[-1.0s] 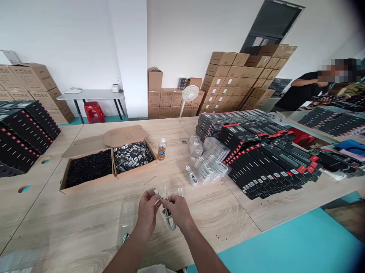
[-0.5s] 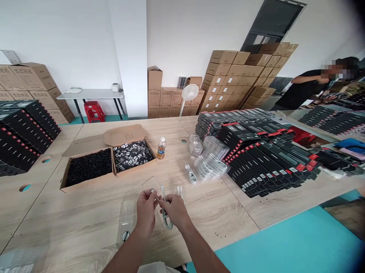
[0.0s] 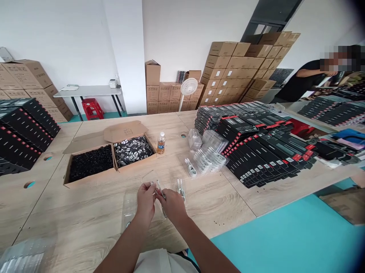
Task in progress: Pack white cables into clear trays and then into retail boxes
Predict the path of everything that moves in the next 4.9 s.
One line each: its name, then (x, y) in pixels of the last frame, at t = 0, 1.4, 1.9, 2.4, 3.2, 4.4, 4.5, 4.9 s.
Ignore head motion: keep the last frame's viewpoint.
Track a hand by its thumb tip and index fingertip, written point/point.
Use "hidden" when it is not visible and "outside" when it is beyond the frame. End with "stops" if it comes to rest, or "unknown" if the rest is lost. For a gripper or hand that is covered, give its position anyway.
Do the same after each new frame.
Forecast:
coiled white cable: (163, 203) (172, 206) (164, 196) (169, 205) (167, 217) (172, 217) (169, 221) (169, 241)
clear plastic tray: (160, 201) (169, 201) (162, 194) (167, 203) (166, 214) (172, 214) (169, 218) (170, 236)
left hand: (157, 181)/(154, 185) (169, 185)/(166, 183) (158, 179)/(155, 180) (164, 184)/(162, 186) (171, 193)/(165, 194) (174, 202)/(174, 192) (172, 198)/(170, 190) (178, 214)/(176, 201)
right hand: (159, 195)/(161, 200) (167, 193)/(170, 197) (170, 199)/(166, 190) (178, 208)/(176, 197) (170, 211)/(169, 204) (172, 207)/(175, 200) (171, 210)/(173, 200) (178, 217)/(173, 209)

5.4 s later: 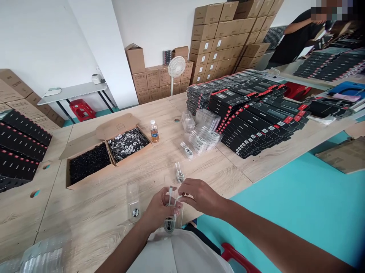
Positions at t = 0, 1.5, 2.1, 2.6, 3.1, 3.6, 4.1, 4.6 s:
coiled white cable: (170, 214) (168, 202) (169, 203) (162, 195) (160, 195) (155, 189) stops
clear plastic tray: (171, 211) (168, 199) (168, 196) (162, 192) (159, 193) (155, 186) stops
clear tray with white cable: (179, 173) (179, 173) (179, 173) (179, 173) (179, 173) (189, 167) (241, 164) (248, 201)
left hand: (182, 210)/(177, 191) (171, 190)/(171, 181) (170, 192)/(171, 184) (161, 183)/(160, 174) (161, 188)/(155, 182) (176, 171)/(172, 170) (203, 181)/(200, 175) (206, 192)/(204, 184)
right hand: (179, 195)/(181, 199) (169, 176)/(168, 177) (168, 175)/(167, 169) (163, 180)/(161, 164) (186, 178)/(187, 179) (188, 182)/(188, 184) (202, 179)/(194, 165) (206, 190)/(201, 177)

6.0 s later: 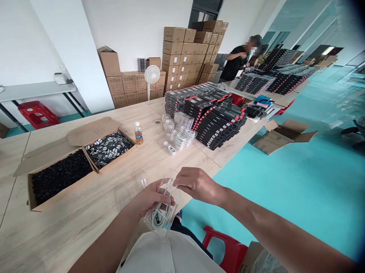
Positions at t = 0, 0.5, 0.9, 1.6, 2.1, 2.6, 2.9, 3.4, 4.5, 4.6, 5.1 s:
coiled white cable: (144, 184) (144, 184) (144, 184) (144, 184) (144, 184) (144, 184) (144, 184) (148, 192) (157, 187) (158, 188) (159, 193)
clear plastic tray: (144, 183) (144, 183) (144, 183) (144, 183) (144, 183) (144, 183) (144, 183) (147, 190) (157, 184) (158, 185) (159, 190)
clear tray with white cable: (163, 206) (164, 176) (163, 184) (163, 191) (160, 182) (159, 186) (166, 182) (159, 182) hidden hidden hidden
left hand: (171, 202)/(174, 183) (165, 177)/(160, 162) (166, 181)/(161, 168) (167, 183)/(168, 173) (158, 173)/(158, 164) (158, 169)/(158, 165) (150, 174)/(147, 171) (148, 197)/(142, 190) (151, 165)/(149, 160) (153, 166)/(151, 160) (156, 168)/(155, 164)
right hand: (176, 184)/(172, 189) (168, 177)/(174, 187) (170, 171)/(168, 172) (167, 168)/(167, 162) (169, 177)/(166, 170) (165, 195)/(165, 179) (170, 189)/(171, 181) (162, 187)/(163, 182) (155, 175)/(154, 165) (156, 176)/(155, 166) (158, 179)/(155, 169)

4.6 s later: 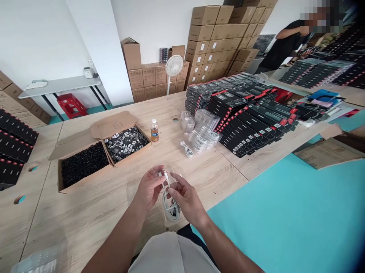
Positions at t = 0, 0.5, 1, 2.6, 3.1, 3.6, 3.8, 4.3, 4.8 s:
coiled white cable: (171, 202) (174, 218) (171, 212) (174, 198) (184, 184) (190, 184) (195, 179) (196, 145) (196, 144)
clear plastic tray: (171, 198) (173, 210) (171, 206) (173, 197) (183, 183) (189, 183) (194, 178) (195, 145) (195, 144)
clear tray with white cable: hidden hidden hidden (184, 187) (182, 188) (186, 189) (190, 184) (192, 150) (193, 148)
left hand: (166, 175)/(165, 167) (170, 179)/(169, 172) (168, 176)/(166, 169) (167, 194)/(163, 186) (181, 185)/(179, 184) (183, 181)/(179, 176) (186, 176)/(178, 172) (189, 146)/(183, 146) (191, 145)/(184, 145)
right hand: (169, 188)/(169, 174) (171, 193)/(169, 178) (170, 191)/(169, 177) (183, 194)/(184, 189) (183, 191)/(184, 186) (189, 188)/(185, 182) (194, 181)/(190, 177) (212, 170)/(206, 169) (218, 181)/(213, 184)

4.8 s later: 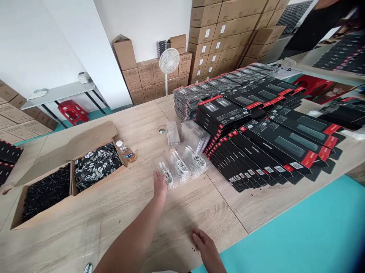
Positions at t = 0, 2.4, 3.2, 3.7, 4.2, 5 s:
clear tray with white cable: (167, 177) (159, 183) stops

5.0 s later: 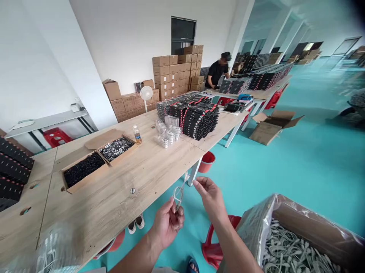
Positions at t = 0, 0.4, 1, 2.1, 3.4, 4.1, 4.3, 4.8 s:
clear plastic tray: (130, 183) (130, 183) (130, 183) (153, 161) (153, 160) (151, 158) (149, 152) (149, 151)
coiled white cable: (179, 197) (197, 202) (194, 192) (159, 152) (151, 154) (149, 153) (149, 147) (147, 149)
left hand: (173, 196)/(173, 210) (191, 200)/(196, 210) (182, 177)/(181, 185) (148, 159)/(144, 161) (144, 144)/(144, 149) (142, 143)/(141, 148) (143, 141)/(141, 142) (142, 138)/(143, 139)
right hand: (192, 181)/(191, 181) (195, 188)/(186, 188) (188, 180)/(188, 191) (153, 152)/(156, 156) (147, 150)/(149, 155) (148, 152)/(149, 153) (148, 146)/(149, 149) (147, 141)/(146, 147)

